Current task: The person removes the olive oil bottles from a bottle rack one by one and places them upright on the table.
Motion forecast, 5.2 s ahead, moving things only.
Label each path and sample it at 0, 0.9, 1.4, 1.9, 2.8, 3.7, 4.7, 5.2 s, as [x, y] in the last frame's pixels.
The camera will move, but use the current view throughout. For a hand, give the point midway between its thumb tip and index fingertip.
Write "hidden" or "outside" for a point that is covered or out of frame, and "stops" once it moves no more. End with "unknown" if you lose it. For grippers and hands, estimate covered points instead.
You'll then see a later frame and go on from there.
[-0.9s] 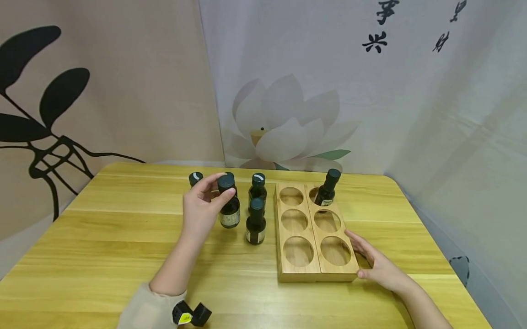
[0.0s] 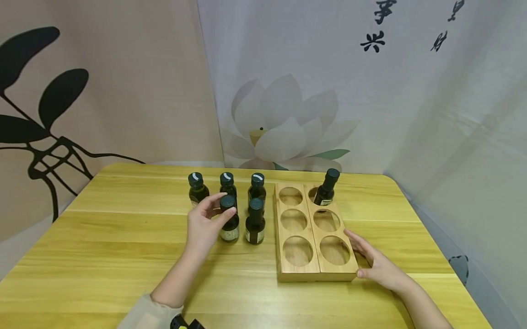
dark olive oil bottle: [326, 190] [326, 190] [326, 190] [326, 190] [327, 190] [327, 193] [326, 171] [312, 163]
left hand: [227, 202] [231, 187] [284, 183] [325, 178] [328, 173] [328, 174] [328, 149] [314, 136]

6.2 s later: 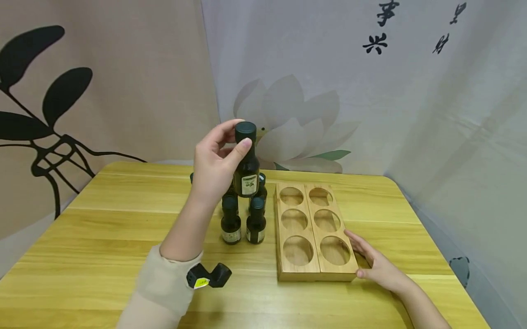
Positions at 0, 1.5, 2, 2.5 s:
dark olive oil bottle: [246, 164] [197, 195] [198, 207] hidden
left hand: [244, 132] [188, 171] [191, 187] unknown

